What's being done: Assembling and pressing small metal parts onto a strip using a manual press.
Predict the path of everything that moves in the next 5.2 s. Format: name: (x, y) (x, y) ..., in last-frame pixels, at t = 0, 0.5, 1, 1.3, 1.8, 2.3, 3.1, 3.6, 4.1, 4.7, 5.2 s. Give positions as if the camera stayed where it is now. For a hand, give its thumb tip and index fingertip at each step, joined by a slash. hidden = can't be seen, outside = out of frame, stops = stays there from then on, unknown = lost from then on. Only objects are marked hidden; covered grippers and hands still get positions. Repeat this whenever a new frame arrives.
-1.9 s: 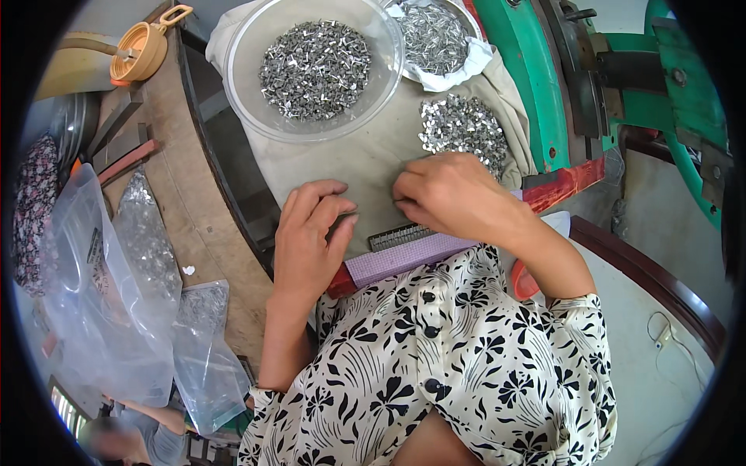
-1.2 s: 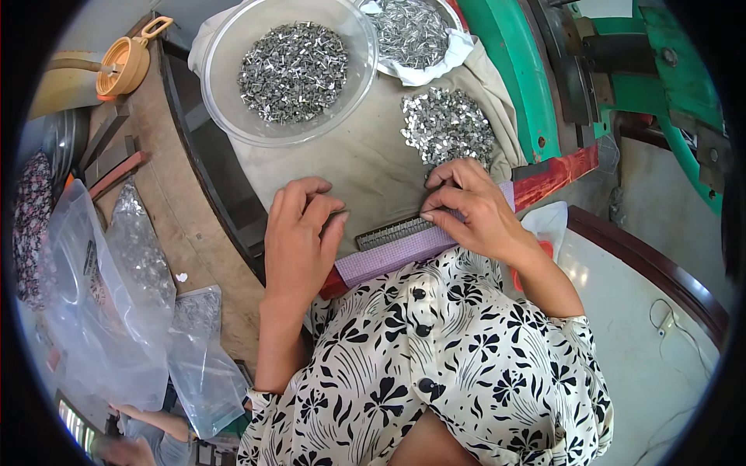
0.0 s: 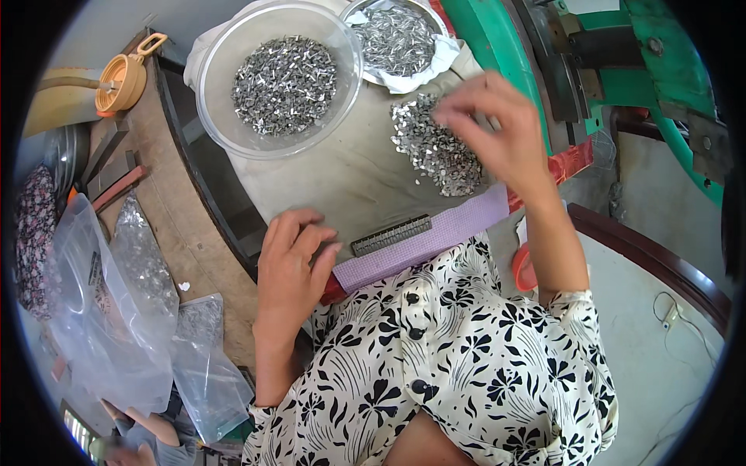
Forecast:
slotted metal jig bar: (392, 235) (390, 235) (390, 234) (390, 235) (390, 235) (383, 235) (358, 237) (405, 227) stops
left hand: (333, 251)/(326, 236) (349, 269)/(338, 245) (353, 269)/(340, 245) (354, 265)/(342, 243) (353, 263)/(341, 246) (344, 261)/(334, 245) (318, 260)/(308, 242) (367, 253)/(358, 238) stops
right hand: (437, 122)/(439, 110) (383, 63)/(381, 55) (402, 55)/(407, 48) (446, 138)/(441, 133) (429, 220)/(427, 211) (437, 218)/(433, 206) (430, 233)/(427, 222) (457, 192)/(452, 185) (433, 215)/(431, 206) (513, 190)/(518, 178) (524, 185)/(532, 164)

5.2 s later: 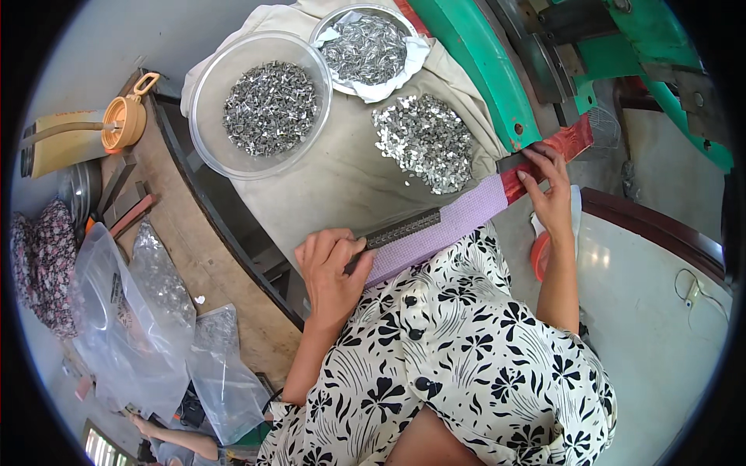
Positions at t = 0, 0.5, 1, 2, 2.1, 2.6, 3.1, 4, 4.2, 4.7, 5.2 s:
flat dark metal cover bar: (516, 160) (522, 171) (520, 171) (520, 172) (521, 174) (517, 177) (514, 193) (453, 174) stops
right hand: (523, 174)/(527, 151) (524, 183)/(527, 162) (522, 184)/(524, 164) (522, 184)/(525, 166) (522, 185)/(525, 167) (521, 191)/(526, 174) (514, 206)/(521, 188) (431, 234)/(423, 224) (429, 234)/(422, 226) (408, 192)/(405, 183) (419, 199)/(418, 191)

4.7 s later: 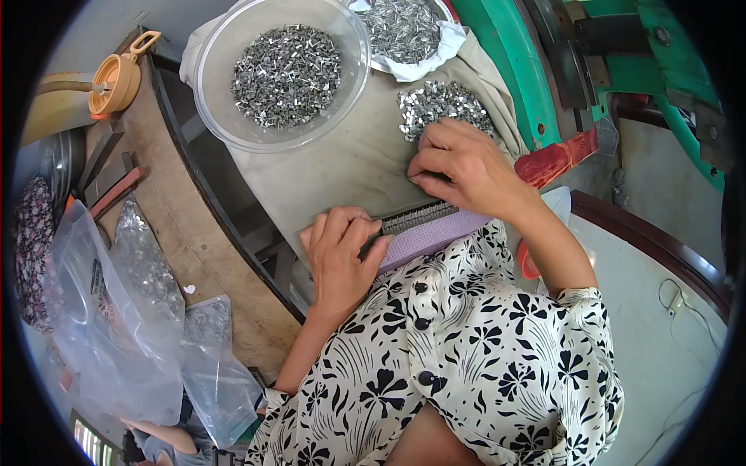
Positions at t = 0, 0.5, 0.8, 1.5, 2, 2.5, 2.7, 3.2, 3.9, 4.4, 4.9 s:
slotted metal jig bar: (418, 216) (419, 217) (415, 218) (418, 217) (422, 218) (418, 218) (417, 217) (414, 217) (401, 212) (407, 209) (413, 221)
flat dark metal cover bar: (469, 167) (469, 167) (469, 167) (469, 167) (469, 167) (469, 169) (468, 168) (471, 170) (407, 220) (411, 218) (416, 227)
left hand: (382, 245)/(373, 230) (382, 246)/(373, 231) (383, 247)/(375, 231) (383, 247)/(374, 233) (381, 248)/(375, 239) (379, 244)/(371, 238) (376, 246)/(369, 236) (374, 247)/(366, 235) (369, 231)/(358, 233) (375, 235)/(362, 235) (378, 250)/(379, 228)
right hand: (424, 180)/(423, 171) (436, 189)/(436, 181) (444, 224)/(439, 212) (454, 220)/(451, 208) (483, 198)/(485, 186) (489, 187)/(496, 169) (488, 186)/(495, 165) (486, 185)/(491, 165) (439, 225)/(434, 206) (444, 224)/(443, 199) (448, 230)/(449, 210)

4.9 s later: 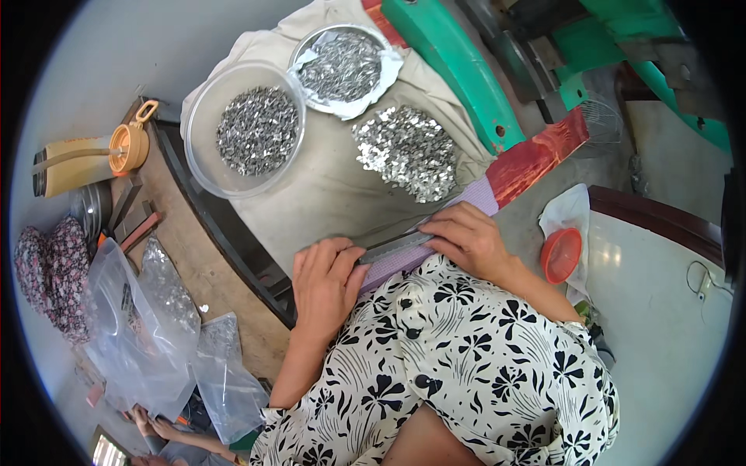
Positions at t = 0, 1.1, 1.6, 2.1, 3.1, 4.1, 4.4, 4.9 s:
slotted metal jig bar: (392, 242) (543, 94) (549, 127) (524, 87) (530, 90) (516, 80) (516, 81) (509, 75)
flat dark metal cover bar: (395, 247) (548, 93) (555, 126) (529, 87) (535, 88) (521, 77) (521, 79) (514, 73)
left hand: (362, 272)/(359, 252) (521, 59)/(517, 55) (536, 90)/(529, 88) (504, 109)/(530, 83) (503, 105)/(533, 81) (512, 111)/(483, 37) (510, 113)/(486, 39) (508, 107)/(486, 34)
right hand: (429, 247)/(424, 228) (554, 118)/(564, 110) (557, 151)/(569, 145) (530, 117)/(542, 107) (530, 63)/(525, 57) unknown

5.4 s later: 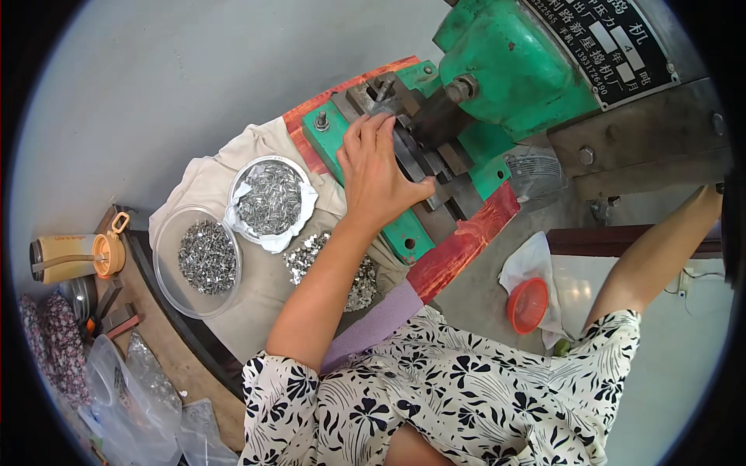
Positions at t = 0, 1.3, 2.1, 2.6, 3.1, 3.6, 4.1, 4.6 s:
slotted metal jig bar: (408, 164) (413, 164) (430, 190) (444, 183) (453, 179) (365, 279) (222, 234) (418, 286)
flat dark metal cover bar: (413, 161) (418, 160) (436, 185) (452, 178) (459, 173) (363, 273) (184, 243) (346, 334)
left hand: (419, 180)/(390, 120) (425, 179)/(394, 119) (433, 219)/(404, 153) (440, 219)/(409, 149) (416, 249)/(410, 216) (327, 273)/(344, 259) (187, 258)/(182, 233) (328, 330)/(340, 322)
right hand: (693, 156)/(690, 141) (673, 158)/(679, 148) (675, 160)/(674, 149) (479, 158)/(474, 147) (463, 207)/(473, 206) (395, 279)/(397, 259) (242, 231)/(240, 206) (435, 269)/(434, 268)

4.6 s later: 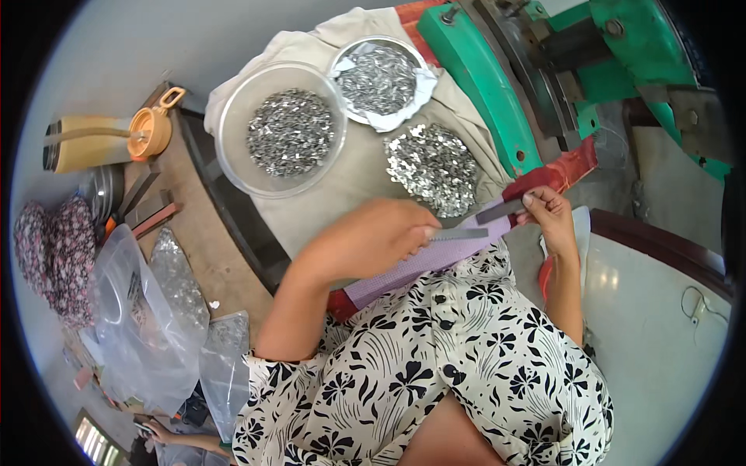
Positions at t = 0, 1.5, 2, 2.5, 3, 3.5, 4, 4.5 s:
slotted metal jig bar: (501, 211) (419, 251) (433, 248) (433, 248) (433, 248) (436, 248) (429, 250) (423, 254)
flat dark metal cover bar: (455, 234) (501, 193) stops
left hand: (424, 232)/(433, 227) (389, 228)/(383, 224) (374, 230)/(367, 222) (370, 231)/(369, 221) (383, 228)/(380, 221) (399, 260)/(397, 252) (401, 267)/(396, 255) (401, 272)/(396, 254)
right hand: (521, 198)/(518, 197) (424, 252)/(424, 241) (435, 213)/(425, 204) (418, 205)/(417, 195) (431, 203)/(428, 194) (429, 206)/(425, 198) (421, 220)/(427, 213) (431, 245)/(424, 239)

